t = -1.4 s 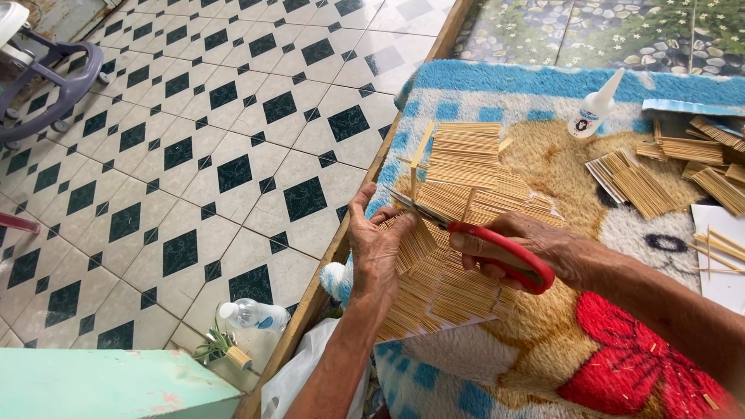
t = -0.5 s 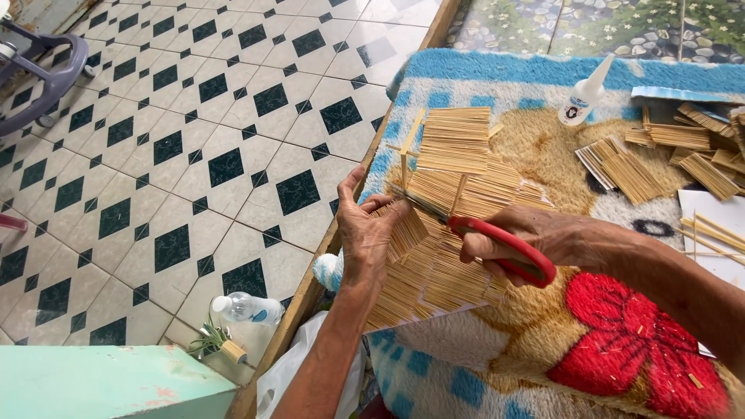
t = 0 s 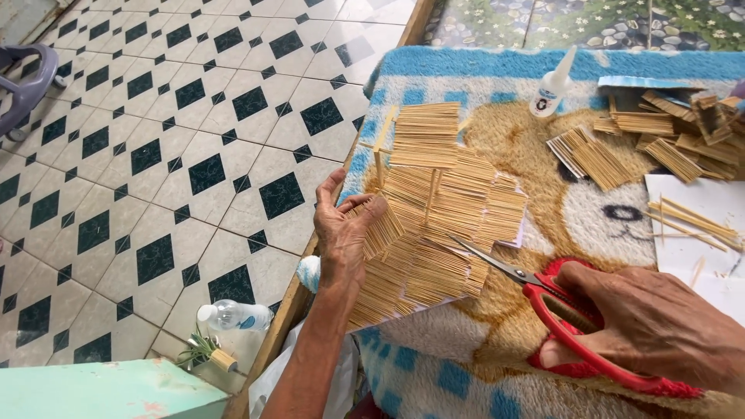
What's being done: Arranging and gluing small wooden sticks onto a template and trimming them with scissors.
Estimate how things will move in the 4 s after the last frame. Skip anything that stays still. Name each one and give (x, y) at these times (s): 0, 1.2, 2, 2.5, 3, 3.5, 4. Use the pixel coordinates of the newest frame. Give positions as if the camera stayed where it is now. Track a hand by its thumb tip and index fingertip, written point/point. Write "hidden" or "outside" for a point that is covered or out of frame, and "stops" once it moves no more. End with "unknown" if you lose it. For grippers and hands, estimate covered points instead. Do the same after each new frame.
red-handled scissors: (559, 305) (529, 304) (478, 260) (472, 255) (473, 257) (480, 260) (463, 244)
left hand: (387, 203)/(343, 168) (390, 214)/(353, 180) stops
right hand: (536, 359)/(583, 322) (535, 336)/(531, 312) (472, 272)/(483, 273) (466, 262)/(477, 272) (472, 256)/(479, 275) (484, 266)/(475, 276) (463, 239)/(471, 260)

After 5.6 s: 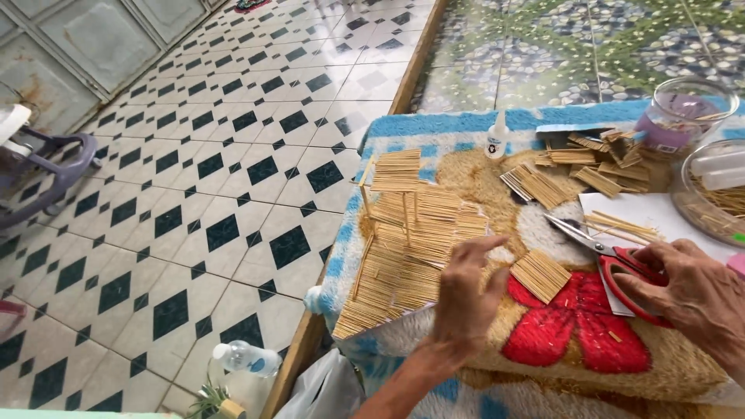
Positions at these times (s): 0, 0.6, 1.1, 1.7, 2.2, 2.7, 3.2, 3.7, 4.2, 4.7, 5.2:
left hand: (506, 270)/(506, 238) (353, 218)/(346, 201) (361, 220)/(359, 208) (363, 219)/(360, 213) (364, 219)/(360, 207) (364, 221)/(362, 206) (363, 219)/(361, 207) (358, 188)/(361, 177) (371, 187)/(369, 181) stops
right hand: (622, 284)/(639, 264) (429, 210)/(431, 185) (416, 208)/(411, 186) (418, 206)/(411, 187) (415, 171)/(414, 171) (419, 186)/(421, 173) (421, 188)/(421, 174) (405, 185)/(404, 174) (415, 189)/(412, 174) stops

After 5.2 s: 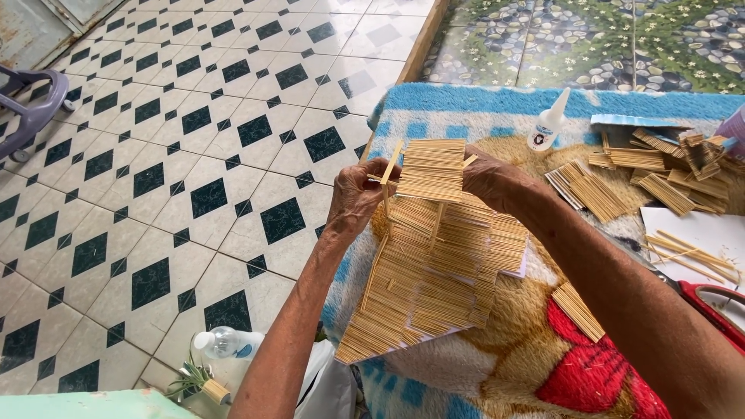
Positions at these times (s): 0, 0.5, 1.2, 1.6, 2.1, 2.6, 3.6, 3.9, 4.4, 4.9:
stick model on paper template: (431, 267) (431, 267) (431, 267) (431, 267) (434, 273) (437, 273) (451, 296) (444, 295) (443, 299) (451, 296)
left hand: (401, 182)/(401, 173) (385, 177)/(389, 167) (388, 235)/(393, 211) (380, 232)/(389, 215) (370, 250)/(398, 242) (368, 252)/(394, 247) (388, 267)/(388, 247) (385, 260)/(387, 246) (386, 273)/(392, 259) (400, 266)/(397, 251)
right hand: (447, 179)/(443, 162) (453, 174)/(451, 161) (457, 179)/(457, 174) (483, 244)/(482, 254) (466, 271)/(472, 269) (478, 342)/(490, 311) (441, 273)/(441, 275) (449, 285)/(456, 287) (422, 287)/(429, 288) (498, 268)/(502, 267)

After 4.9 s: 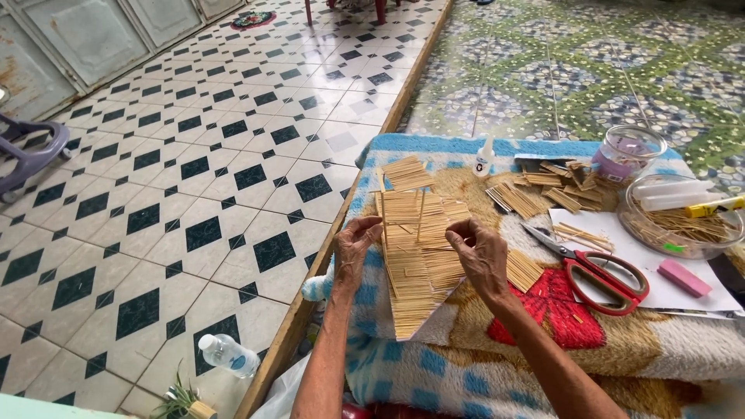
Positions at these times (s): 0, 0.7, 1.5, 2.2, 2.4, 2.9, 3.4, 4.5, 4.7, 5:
rectangular stick panel: (406, 173) (406, 173) (410, 170) (470, 196) (472, 231) (472, 242) stops
single flat wooden stick: hidden hidden hidden hidden hidden hidden hidden (492, 218) (539, 234) (562, 258)
left hand: (384, 224)/(382, 219) (372, 213)/(379, 215) (370, 214)/(377, 216) (368, 217)/(374, 218) (368, 219)/(375, 219) (369, 216)/(376, 216) (373, 213)/(379, 214) (370, 215)/(377, 215) stops
right hand: (447, 235)/(450, 235) (457, 185)/(456, 195) (433, 170)/(438, 179) (500, 206)/(503, 217) (494, 236)/(503, 253) (441, 228)/(448, 214) (419, 244)/(414, 207) (518, 219)/(482, 213) (579, 239)/(515, 230) (604, 267)/(537, 257)

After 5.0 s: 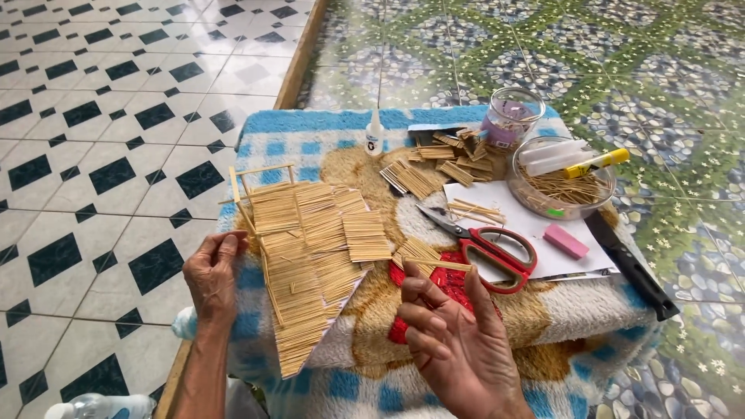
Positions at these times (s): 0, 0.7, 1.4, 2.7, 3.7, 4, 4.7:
single flat wooden stick: (436, 263) (304, 168) (284, 169) (281, 179) (285, 176) stops
right hand: (476, 269)/(413, 263) (309, 188)/(303, 146) (290, 186)/(282, 160) (282, 197)/(287, 163) (288, 198)/(293, 161) (284, 199)/(291, 160) (283, 195)/(288, 156)

